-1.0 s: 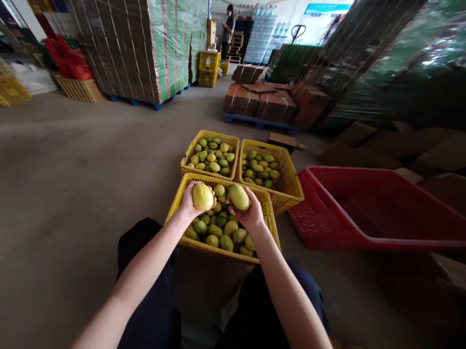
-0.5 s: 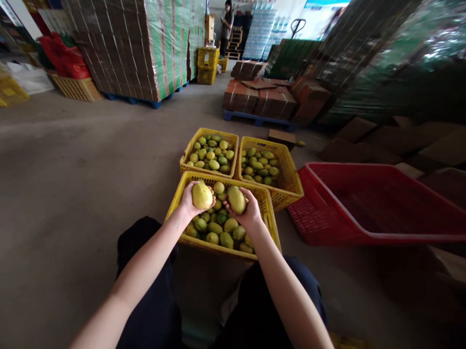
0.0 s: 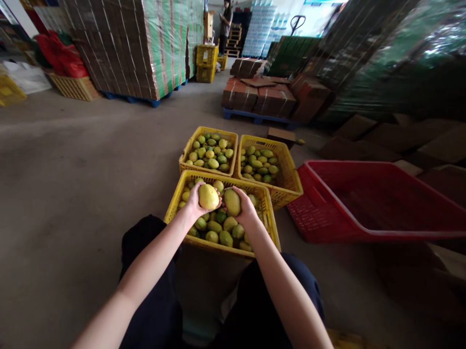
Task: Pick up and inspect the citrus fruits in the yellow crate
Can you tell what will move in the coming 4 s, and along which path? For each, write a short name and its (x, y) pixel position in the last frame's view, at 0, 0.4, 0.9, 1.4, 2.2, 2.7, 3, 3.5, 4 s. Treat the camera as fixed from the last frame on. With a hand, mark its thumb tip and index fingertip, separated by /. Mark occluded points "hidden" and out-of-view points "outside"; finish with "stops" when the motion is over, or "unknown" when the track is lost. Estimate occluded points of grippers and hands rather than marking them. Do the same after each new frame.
yellow lemon: (208, 197) (204, 196) (198, 189) (202, 188) (208, 194) (206, 194) (208, 193) (207, 194) (208, 191)
left hand: (205, 183)/(215, 184) (201, 183)/(210, 183) (194, 179)/(204, 177) (197, 179)/(207, 177) (208, 177)/(213, 178) (207, 177)/(212, 178) (206, 178)/(214, 177) (203, 181)/(210, 176) (202, 186)/(210, 184)
right hand: (229, 185)/(227, 188) (232, 187)/(230, 188) (238, 184)/(236, 185) (235, 185)/(234, 182) (230, 192)/(232, 179) (229, 194)/(230, 180) (231, 187)/(226, 182) (236, 184)/(230, 185) (229, 190)/(225, 189)

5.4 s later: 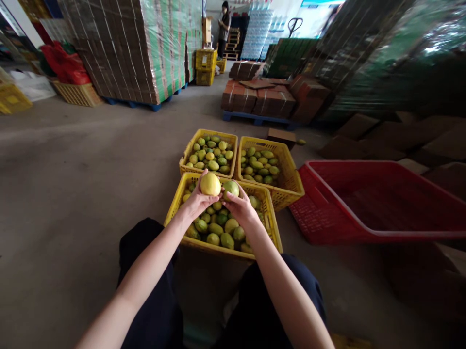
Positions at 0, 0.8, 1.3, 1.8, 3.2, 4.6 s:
yellow lemon: (210, 185) (207, 194) stops
green-yellow lemon: (231, 190) (232, 199) (233, 200) hidden (230, 201) (226, 201)
left hand: (217, 197)/(209, 170) (203, 178)/(213, 176) (204, 183)/(212, 178) (200, 187)/(204, 184) (198, 179)/(205, 180) (201, 183)/(210, 182)
right hand: (224, 194)/(230, 180) (232, 185)/(229, 187) (235, 184)/(229, 185) unknown

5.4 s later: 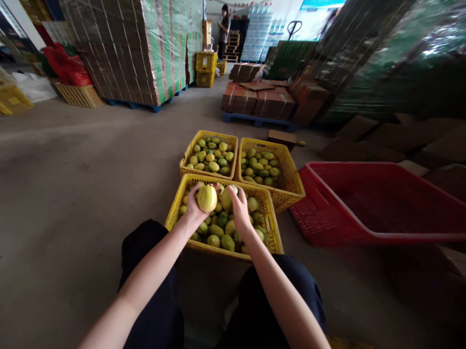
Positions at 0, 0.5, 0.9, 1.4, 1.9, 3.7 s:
yellow lemon: (207, 199) (209, 210) (214, 214) (223, 206) (225, 207) hidden
green-yellow lemon: (228, 198) (217, 194) (208, 191) (205, 197) (207, 197) (211, 196)
left hand: (202, 185)/(210, 181) (207, 186)/(208, 193) (204, 179)/(212, 186) (201, 182)/(212, 193) stops
right hand: (226, 187)/(228, 184) (198, 217)/(204, 195) (202, 218)/(211, 202) (207, 212)/(224, 197) (208, 212)/(224, 197) unknown

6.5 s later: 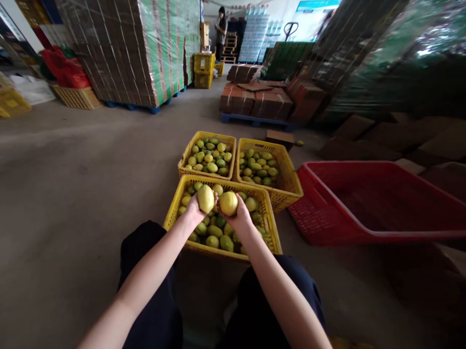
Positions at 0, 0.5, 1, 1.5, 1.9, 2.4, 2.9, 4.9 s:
green-yellow lemon: (205, 199) (206, 201) (207, 203) (204, 201) (203, 201) (204, 199) (206, 199) (215, 200)
left hand: (203, 190)/(210, 187) (200, 189)/(209, 194) (201, 192)/(206, 191) (199, 192)/(203, 191) (197, 191)/(202, 191) (197, 187)/(204, 188) (204, 183)/(208, 187) (228, 206)/(221, 186)

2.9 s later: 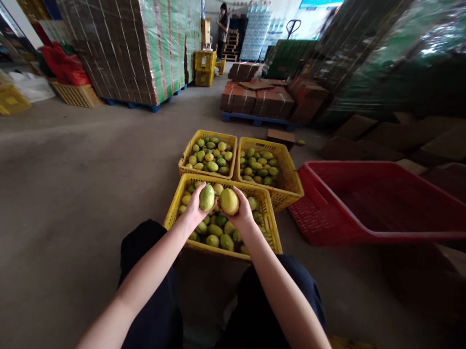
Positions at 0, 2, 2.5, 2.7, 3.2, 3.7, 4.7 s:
yellow lemon: (229, 202) hidden (247, 202) (248, 202) (240, 203) (234, 198) (236, 196)
green-yellow lemon: (207, 198) (216, 199) (221, 201) (221, 204) (220, 204) (208, 203) (207, 195)
left hand: (205, 182)/(209, 186) (229, 205)/(222, 185) (230, 212)/(228, 192) (231, 214)/(225, 195) (229, 209)/(221, 193) (212, 193)/(208, 191) (208, 185)/(213, 180)

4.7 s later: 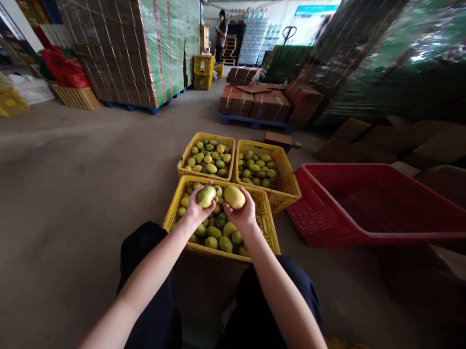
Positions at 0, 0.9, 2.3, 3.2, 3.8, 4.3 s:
left hand: (206, 187)/(211, 182) (206, 186)/(210, 179) (203, 186)/(206, 174) (201, 185)/(207, 176) (203, 185)/(207, 172) (206, 186)/(210, 176)
right hand: (238, 188)/(231, 188) (239, 191)/(239, 192) (245, 191)/(239, 182) (242, 191)/(237, 187) (243, 189)/(238, 183) (244, 192)/(241, 184)

